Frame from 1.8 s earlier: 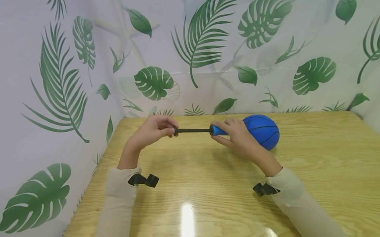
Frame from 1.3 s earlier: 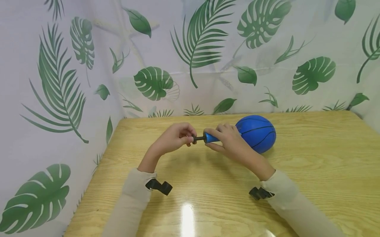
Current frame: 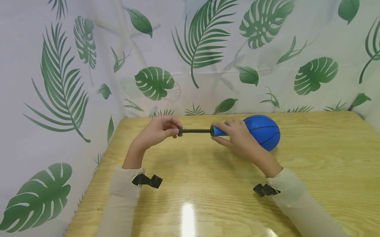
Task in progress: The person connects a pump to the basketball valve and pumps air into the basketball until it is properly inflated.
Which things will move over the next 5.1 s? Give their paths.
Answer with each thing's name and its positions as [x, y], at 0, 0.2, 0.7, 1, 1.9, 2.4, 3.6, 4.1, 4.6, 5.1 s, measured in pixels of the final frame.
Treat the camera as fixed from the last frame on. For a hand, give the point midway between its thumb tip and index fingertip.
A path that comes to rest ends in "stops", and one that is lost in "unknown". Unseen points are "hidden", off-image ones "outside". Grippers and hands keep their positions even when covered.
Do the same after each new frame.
blue and black hand pump: [215, 131] [213, 134] [210, 138] [210, 136] [216, 131] [213, 134] [210, 137] [214, 131] [212, 135] [209, 140]
left hand: [187, 129] [193, 132] [200, 136] [200, 135] [186, 129] [191, 133] [203, 136] [191, 130] [194, 134] [202, 138]
right hand: [217, 131] [214, 134] [211, 138] [210, 137] [217, 131] [214, 135] [211, 138] [216, 131] [213, 136] [210, 141]

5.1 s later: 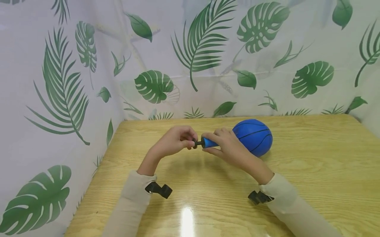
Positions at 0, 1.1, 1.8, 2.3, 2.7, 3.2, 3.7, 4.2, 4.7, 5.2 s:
blue and black hand pump: [208, 142] [209, 140] [210, 137] [212, 135] [209, 140] [209, 137] [214, 133] [209, 139] [207, 140] [212, 134]
left hand: [201, 140] [202, 139] [196, 137] [187, 134] [199, 138] [195, 136] [183, 132] [197, 138] [199, 138] [184, 132]
right hand: [208, 143] [209, 141] [211, 138] [214, 135] [210, 140] [211, 138] [215, 133] [210, 140] [208, 141] [214, 134]

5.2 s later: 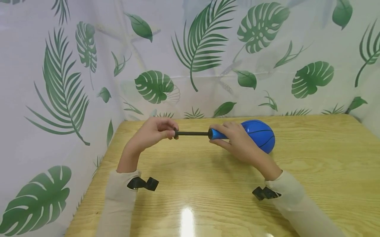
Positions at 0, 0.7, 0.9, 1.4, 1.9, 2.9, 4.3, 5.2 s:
blue and black hand pump: [213, 134] [211, 138] [211, 139] [210, 139] [208, 143] [206, 143] [214, 133] [208, 140]
left hand: [184, 132] [193, 136] [194, 137] [194, 137] [201, 141] [199, 140] [183, 132] [201, 138]
right hand: [215, 134] [212, 139] [211, 139] [211, 140] [208, 144] [206, 144] [216, 133] [209, 141]

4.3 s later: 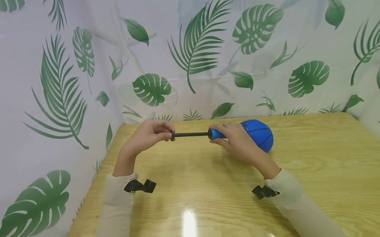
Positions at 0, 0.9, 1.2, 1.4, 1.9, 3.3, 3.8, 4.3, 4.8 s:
blue and black hand pump: [212, 134] [206, 141] [207, 138] [210, 133] [202, 142] [201, 141] [204, 139] [207, 134] [207, 137]
small blue basketball: [255, 137] [250, 140] [251, 138] [253, 137] [246, 141] [243, 141] [247, 139] stops
left hand: [181, 134] [199, 140] [191, 137] [179, 133] [185, 138] [185, 135] [198, 136] [176, 129] [197, 135]
right hand: [214, 134] [206, 142] [209, 138] [212, 134] [204, 142] [202, 141] [205, 139] [210, 134] [208, 137]

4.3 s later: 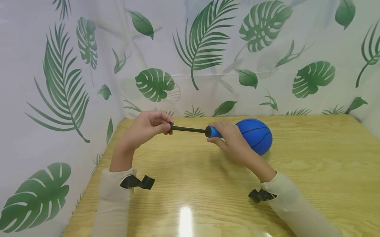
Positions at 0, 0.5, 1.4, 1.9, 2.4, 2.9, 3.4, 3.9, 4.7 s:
blue and black hand pump: [210, 132] [210, 135] [208, 135] stops
left hand: [180, 125] [200, 132] [188, 129] [202, 133] [187, 128] [185, 129] [201, 134] [195, 133] [187, 130]
right hand: [212, 132] [210, 135] [209, 135] [208, 136] [209, 135] [210, 134] [208, 138] [206, 140] [209, 136]

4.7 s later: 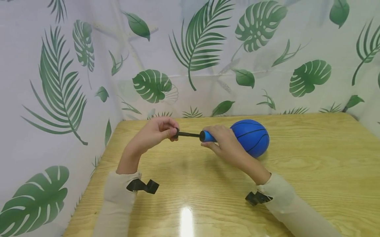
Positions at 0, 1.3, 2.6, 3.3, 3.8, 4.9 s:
left hand: [185, 131] [188, 131] [196, 137] [195, 138] [197, 136] [189, 132]

